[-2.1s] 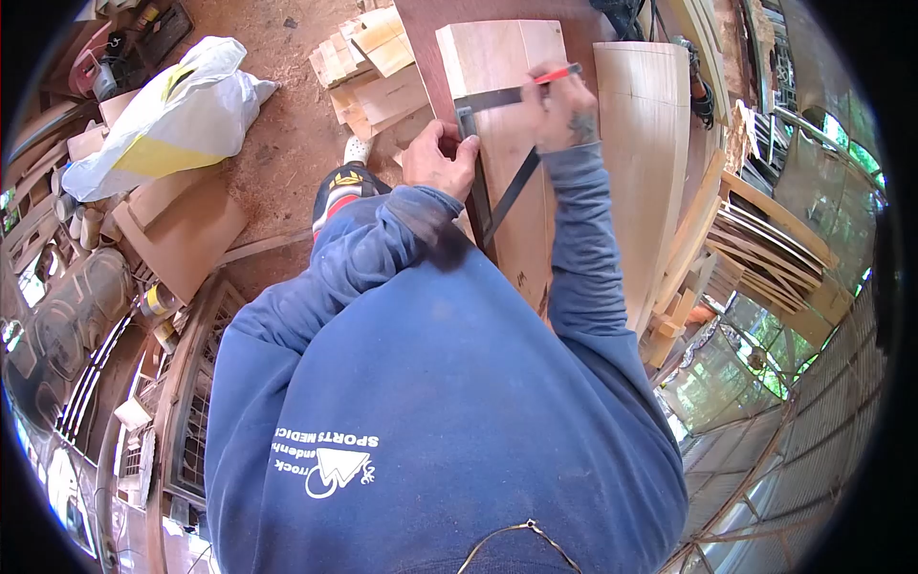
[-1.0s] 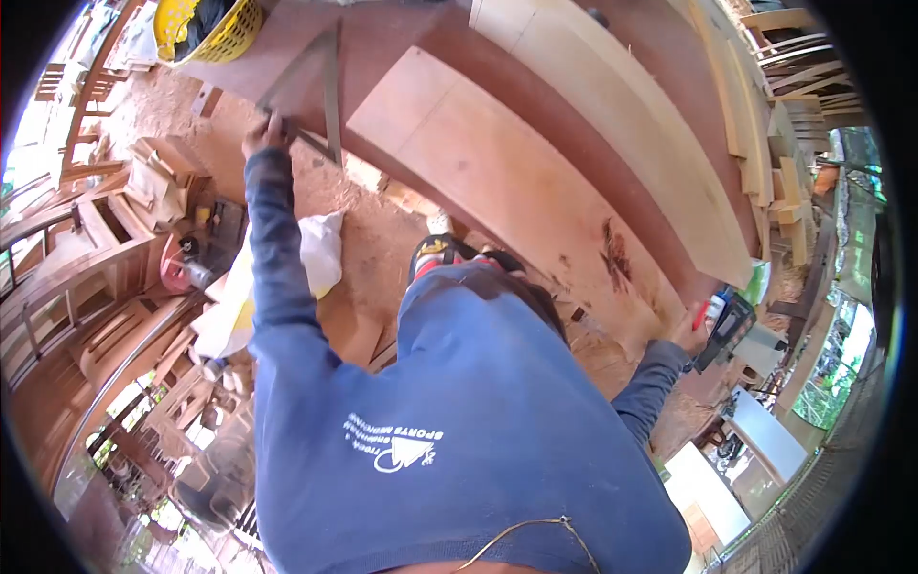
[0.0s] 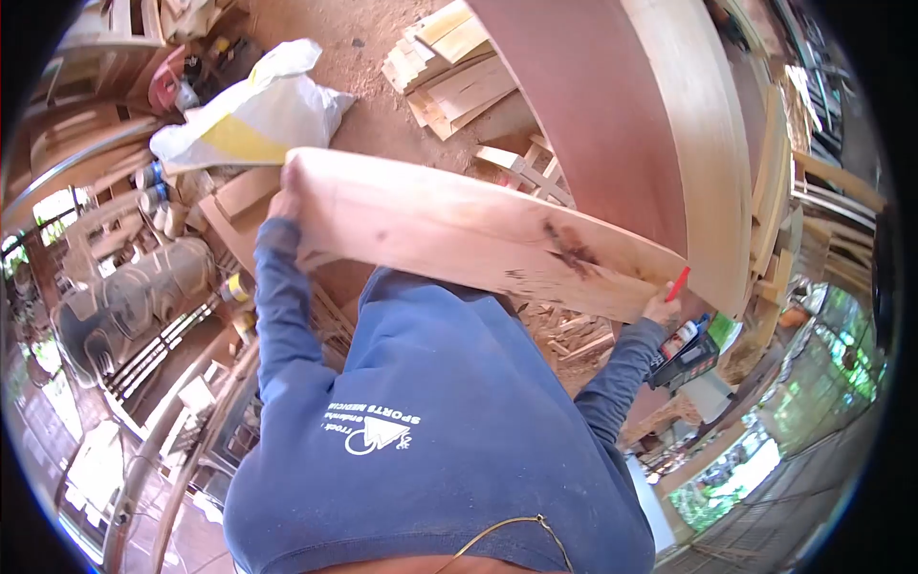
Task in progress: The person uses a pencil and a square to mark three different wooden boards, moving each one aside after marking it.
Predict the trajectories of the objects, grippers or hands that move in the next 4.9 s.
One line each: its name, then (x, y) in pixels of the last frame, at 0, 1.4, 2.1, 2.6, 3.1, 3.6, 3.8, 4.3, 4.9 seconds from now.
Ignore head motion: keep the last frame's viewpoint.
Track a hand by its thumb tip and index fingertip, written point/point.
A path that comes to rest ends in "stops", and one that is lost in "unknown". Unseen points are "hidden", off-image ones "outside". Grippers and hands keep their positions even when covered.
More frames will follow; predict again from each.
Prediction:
red pencil: (677, 284) (490, 137) (705, 307) (586, 403) (478, 451) (552, 507) (579, 491) (542, 480) (634, 491)
wooden board with a dark knot: (488, 234) (469, 76) (469, 76) hidden hidden hidden hidden hidden hidden
left hand: (278, 156)/(282, 170) (416, 119)/(417, 122) (460, 32)/(466, 28) (645, 283)/(679, 269) (574, 424)/(579, 423) (592, 446)/(594, 446) (602, 446)/(602, 442) (649, 433)/(650, 428) (674, 431)/(672, 428)
right hand: (671, 283)/(671, 289) (482, 139)/(481, 145) (705, 309)/(700, 298) (591, 401)/(588, 402) (488, 451)/(483, 438) (559, 505)/(557, 499) (584, 488)/(582, 483) (547, 471)/(545, 467) (635, 487)/(632, 484)

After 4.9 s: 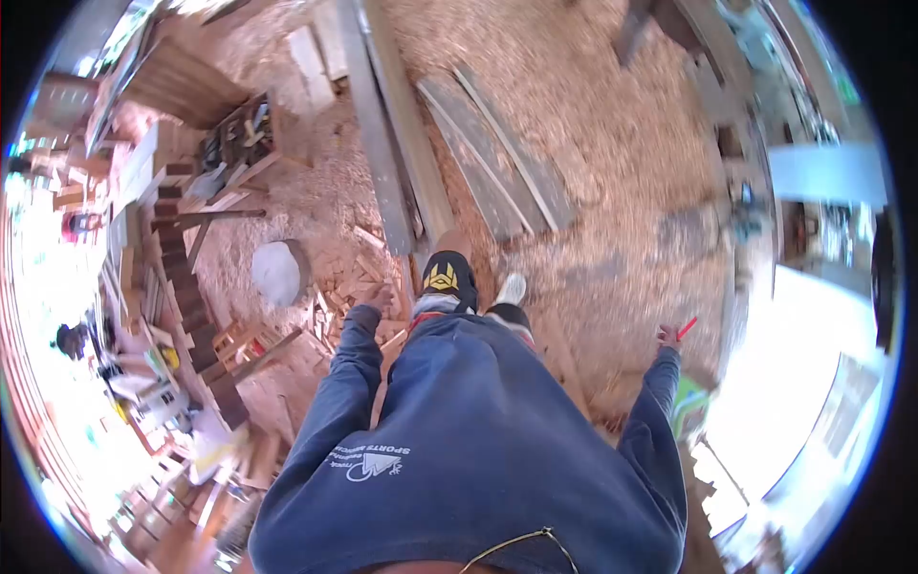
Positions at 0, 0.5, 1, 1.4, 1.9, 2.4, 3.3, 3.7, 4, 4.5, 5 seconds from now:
red pencil: (687, 327) (616, 86) outside outside outside outside (249, 64) (318, 98) (322, 89) (319, 85) (238, 38)
wooden board with a dark streaked edge: (310, 65) (310, 65) (310, 65) (310, 65) (310, 65) (310, 65) (310, 65) (304, 65) (304, 61) (300, 53) outside
tan wooden board: hidden hidden hidden hidden hidden hidden hidden (309, 38) (309, 38) (310, 31) outside
left hand: (388, 286)/(393, 284) (438, 187)/(440, 182) (359, 2)/(362, 7) outside outside outside outside (292, 33)/(293, 33) (293, 24)/(294, 29) (298, 14)/(298, 21) outside
right hand: (672, 322)/(662, 325) (606, 85)/(601, 98) outside/(596, 2) outside outside outside (251, 60)/(252, 63) (317, 95)/(318, 99) (321, 85)/(319, 91) (321, 83)/(314, 85) (241, 33)/(242, 35)

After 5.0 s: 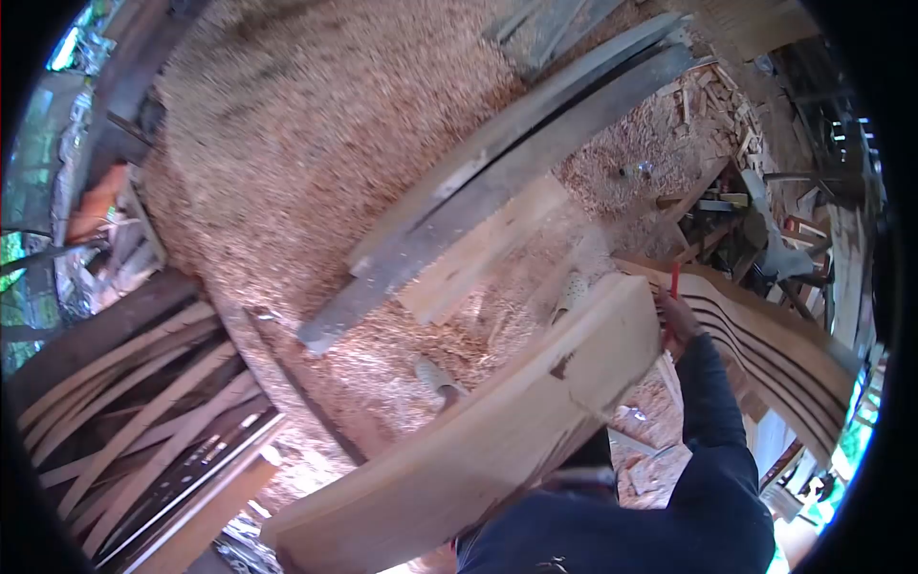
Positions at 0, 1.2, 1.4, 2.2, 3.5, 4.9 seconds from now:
red pencil: (674, 281) (795, 115) (802, 111) hidden hidden hidden
wooden board with a dark streaked edge: (488, 438) (577, 32) outside (768, 34) hidden (862, 242)
tan wooden board: (480, 395) outside outside hidden hidden hidden
left hand: (346, 475)/(341, 464) outside unknown
right hand: (659, 286)/(645, 297) (790, 106)/(779, 109) (790, 93)/(778, 93) unknown

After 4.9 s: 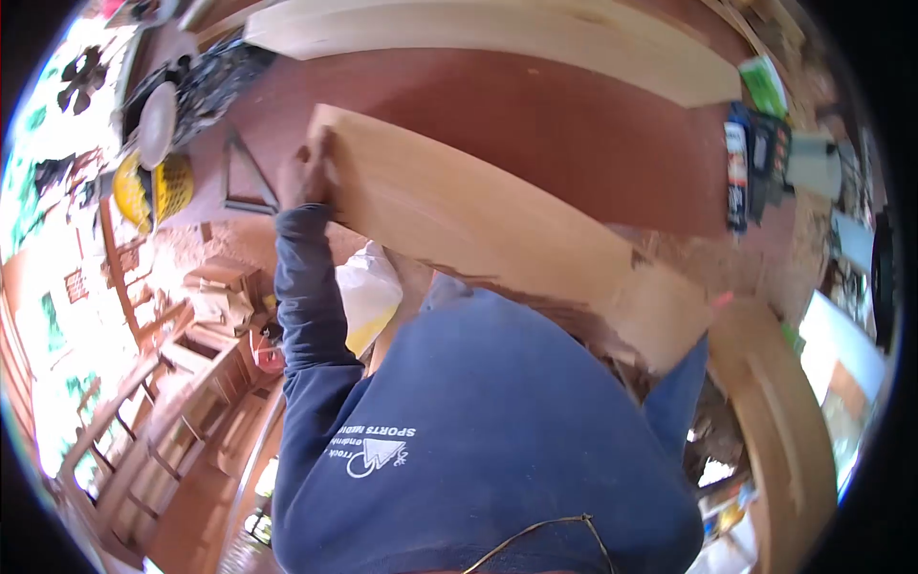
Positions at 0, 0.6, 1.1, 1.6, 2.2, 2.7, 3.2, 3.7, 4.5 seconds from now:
red pencil: (721, 300) (786, 182) (720, 239) (783, 196) (752, 171) (759, 103) (821, 138) (788, 152) (727, 178)
thick pale wooden board: (502, 29) (502, 29) (502, 29) (502, 29) (502, 29) (503, 16) (484, 19) (475, 71) (488, 61)
wooden board with a dark streaked edge: (509, 237) (490, 150) (484, 154) (497, 111) (495, 143) (488, 137) stops
left hand: (320, 132)/(322, 150) (262, 110)/(264, 144) (252, 166)/(262, 169) (218, 109)/(231, 100) (402, 125)/(359, 83) (220, 30)/(233, 22) (163, 58)/(177, 48) (245, 121)/(234, 98) (271, 123)/(254, 102)
right hand: (722, 272)/(694, 274) (767, 165)/(743, 171) (713, 221)/(703, 242) (775, 170)/(765, 157) (748, 144)/(742, 142) (731, 90)/(740, 85) (788, 132)/(787, 118) (732, 180)/(742, 158) (704, 168)/(716, 145)

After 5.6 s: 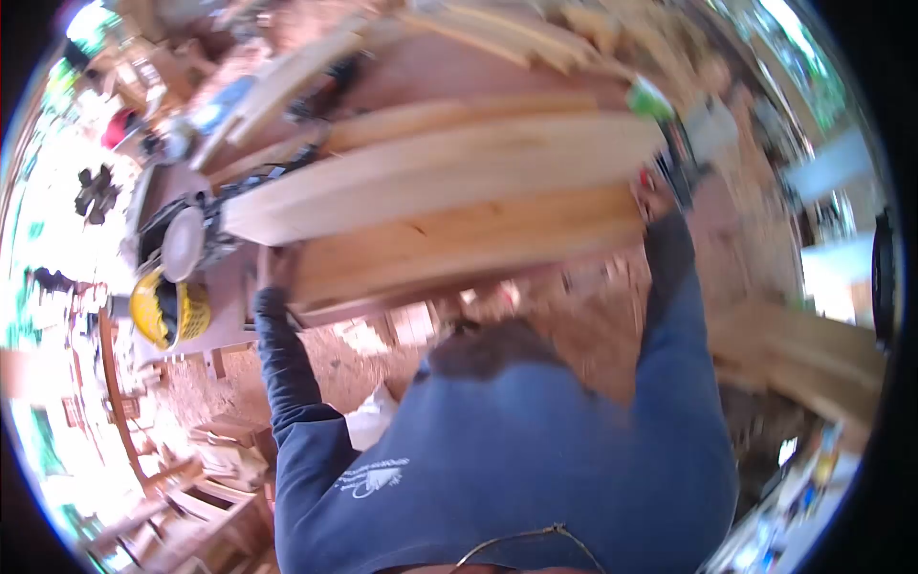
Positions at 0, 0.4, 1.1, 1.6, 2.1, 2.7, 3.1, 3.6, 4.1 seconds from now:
red pencil: (647, 181) (705, 243) (651, 212) (649, 210) (673, 197) (701, 181) (640, 177) (638, 179) (650, 174)
thick pale wooden board: (445, 169) (448, 174) (453, 177) (407, 178) (396, 176) (457, 174) (459, 166) (457, 162) (452, 160)
left hand: (295, 244)/(290, 234) (275, 261)/(268, 245) (278, 255)/(273, 241) (179, 241)/(190, 219) (234, 213)/(251, 207) (275, 254)/(274, 237) (297, 244)/(278, 229) stops
right hand: (637, 189)/(638, 170) (689, 228)/(686, 218) (633, 204)/(635, 195) (638, 213)/(631, 198) (597, 187)/(590, 174) (676, 177)/(674, 163) (624, 181)/(624, 157) (622, 182)/(622, 160) (642, 178)/(642, 166)

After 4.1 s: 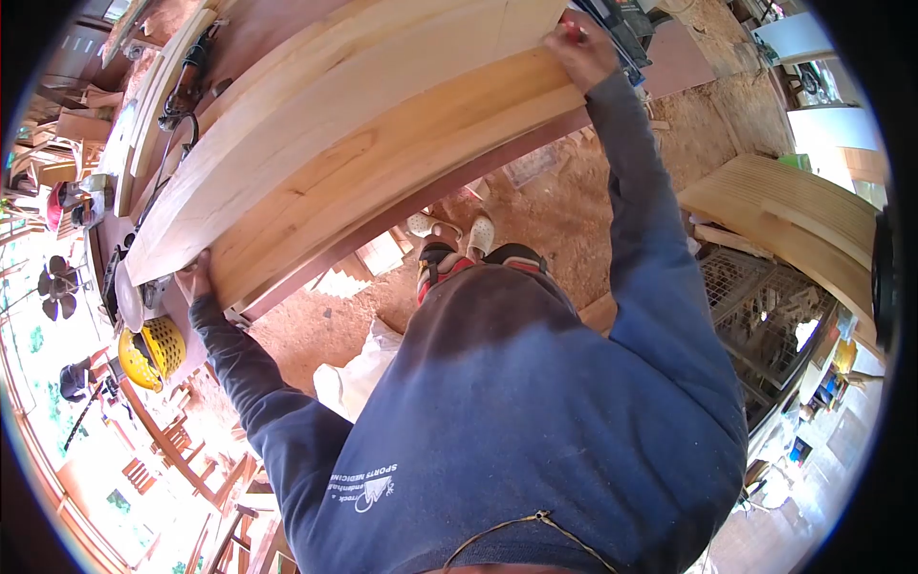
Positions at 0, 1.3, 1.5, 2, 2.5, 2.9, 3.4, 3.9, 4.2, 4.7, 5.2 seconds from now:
red pencil: (571, 27) hidden hidden hidden hidden hidden (582, 55) (592, 69) (598, 79) (609, 98) (243, 246)
thick pale wooden board: (316, 93) (311, 103) (312, 103) (305, 98) (321, 92) (347, 79) (342, 80) (339, 81) (337, 83) (347, 79) (291, 128)
left hand: (204, 250)/(187, 243) (202, 252)/(188, 245) (200, 254)/(189, 248) (200, 253)/(186, 247) (201, 252)/(187, 245) (207, 246)/(192, 239) (205, 250)/(192, 242) (203, 252)/(188, 245) (201, 255)/(189, 247) (204, 250)/(188, 241) (189, 267)/(184, 253)
right hand: (560, 35)/(557, 20) (513, 56)/(521, 54) (513, 56)/(522, 55) (512, 59)/(523, 56) (551, 46)/(558, 47) (568, 45)/(574, 47) (557, 47)/(564, 44) (559, 49)/(568, 46) (561, 48)/(569, 46) (556, 68)/(563, 64) (222, 260)/(226, 258)

